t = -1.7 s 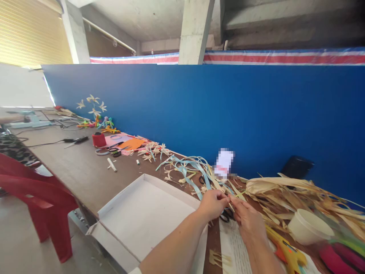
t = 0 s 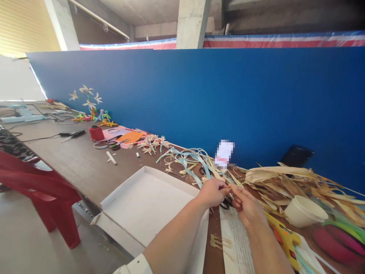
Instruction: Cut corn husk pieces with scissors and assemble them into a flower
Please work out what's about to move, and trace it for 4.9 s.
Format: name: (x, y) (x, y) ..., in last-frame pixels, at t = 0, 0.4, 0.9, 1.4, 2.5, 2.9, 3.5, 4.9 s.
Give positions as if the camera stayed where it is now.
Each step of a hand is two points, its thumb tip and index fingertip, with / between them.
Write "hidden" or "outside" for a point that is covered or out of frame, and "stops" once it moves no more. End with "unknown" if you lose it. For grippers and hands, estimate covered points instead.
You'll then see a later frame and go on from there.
thin corn husk strip: (230, 190) (230, 190) (230, 190) (230, 188) (228, 188) (228, 190) (223, 185) (225, 187)
left hand: (229, 190)/(228, 193) (229, 190)/(227, 194) (231, 193)/(233, 195) (232, 198)/(230, 196) (235, 193)/(228, 194) (232, 187)/(228, 179) (222, 175)/(221, 182) (223, 193)/(222, 186)
right hand: (231, 186)/(230, 185) (231, 185)/(230, 182) (232, 185)/(234, 189) (232, 185)/(236, 191) (230, 185)/(227, 182) (230, 186)/(230, 188) (226, 187)/(224, 190) (231, 187)/(229, 190)

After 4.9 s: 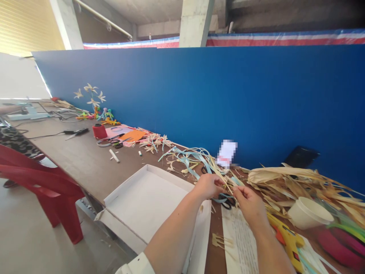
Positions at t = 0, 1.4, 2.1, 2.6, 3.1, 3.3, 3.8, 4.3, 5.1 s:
left hand: (226, 192)/(224, 186) (222, 176)/(221, 175) (225, 179)/(223, 180) (227, 179)/(224, 181) (227, 187)/(227, 187) (226, 187)/(227, 188) (225, 188)/(226, 192) (226, 189)/(225, 193) (230, 189)/(231, 193)
right hand: (234, 187)/(232, 190) (232, 186)/(229, 187) (225, 190)/(221, 185) (225, 189)/(223, 187) (227, 188)/(225, 189) (228, 189)/(226, 191) (227, 189)/(227, 191) (229, 188)/(229, 189) (233, 187)/(233, 189)

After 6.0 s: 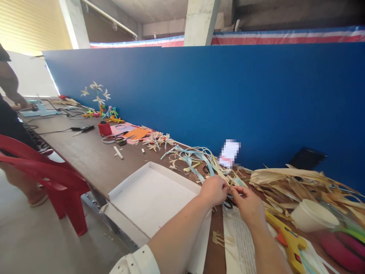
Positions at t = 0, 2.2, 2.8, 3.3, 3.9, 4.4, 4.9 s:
thin corn husk strip: (230, 188) (236, 193) (234, 191) (233, 187) (235, 191) (235, 189) (243, 191)
left hand: (227, 188)/(228, 191) (233, 183)/(232, 185) (216, 166)/(217, 166) (231, 183)/(230, 185) (237, 195)/(234, 194) (238, 194)/(232, 194) (228, 184)/(223, 184)

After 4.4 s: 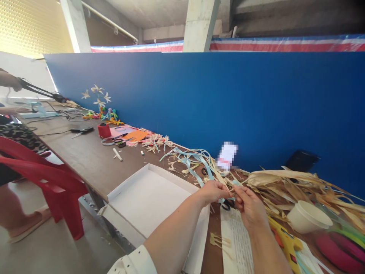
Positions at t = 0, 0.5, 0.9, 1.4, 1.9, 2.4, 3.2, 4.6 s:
thin corn husk strip: (232, 191) (240, 193) (242, 188) (230, 186) (231, 180) (241, 186) (233, 191) (232, 189)
left hand: (235, 195)/(229, 196) (225, 185)/(221, 186) (213, 171)/(213, 175) (229, 183)/(228, 184) (207, 163)/(210, 167) (209, 184)/(207, 183) (229, 193)/(224, 192) (229, 191)/(227, 193)
right hand: (234, 186)/(235, 188) (261, 189)/(264, 191) (249, 185)/(250, 188) (227, 188)/(225, 189) (235, 185)/(235, 186) (244, 185)/(248, 185) (233, 190)/(237, 187) (235, 185)/(235, 183)

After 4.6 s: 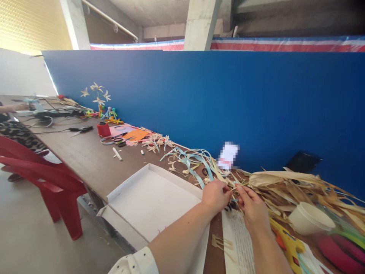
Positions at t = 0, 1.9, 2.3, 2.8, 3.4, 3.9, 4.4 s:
thin corn husk strip: (234, 190) (234, 193) (236, 195) (233, 190) (227, 189) (228, 185) (229, 185)
left hand: (231, 192)/(228, 193) (234, 196)/(232, 200) (235, 199)/(236, 204) (233, 194)/(234, 198) (228, 182)/(227, 184) (223, 169)/(226, 180) (226, 179)/(224, 177)
right hand: (237, 186)/(236, 184) (235, 187)/(235, 189) (238, 187)/(238, 187) (237, 186)/(233, 185) (224, 191)/(222, 190) (231, 187)/(228, 188) (232, 188)/(231, 189)

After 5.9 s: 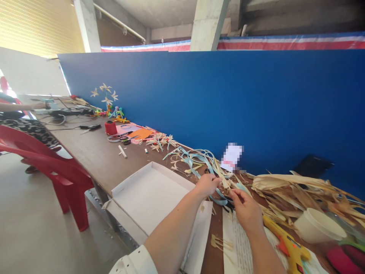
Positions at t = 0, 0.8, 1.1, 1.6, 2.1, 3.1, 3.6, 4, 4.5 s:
thin corn husk strip: (226, 188) (231, 190) (231, 191) (231, 191) (231, 189) (234, 194) (236, 198) (228, 184) (229, 186)
left hand: (221, 179)/(219, 187) (220, 193)/(222, 193) (219, 192)/(220, 191) (226, 194)/(222, 191) (222, 194)/(223, 194) (231, 197)/(225, 194) (234, 200)/(232, 202) (223, 176)/(228, 176) (231, 189)/(233, 184)
right hand: (231, 191)/(230, 192) (236, 192)/(232, 191) (238, 191)/(234, 189) (238, 191)/(235, 189) (238, 191)/(233, 188) (242, 190)/(242, 189) (245, 191)/(245, 188) (233, 189)/(232, 186) (231, 190)/(229, 188)

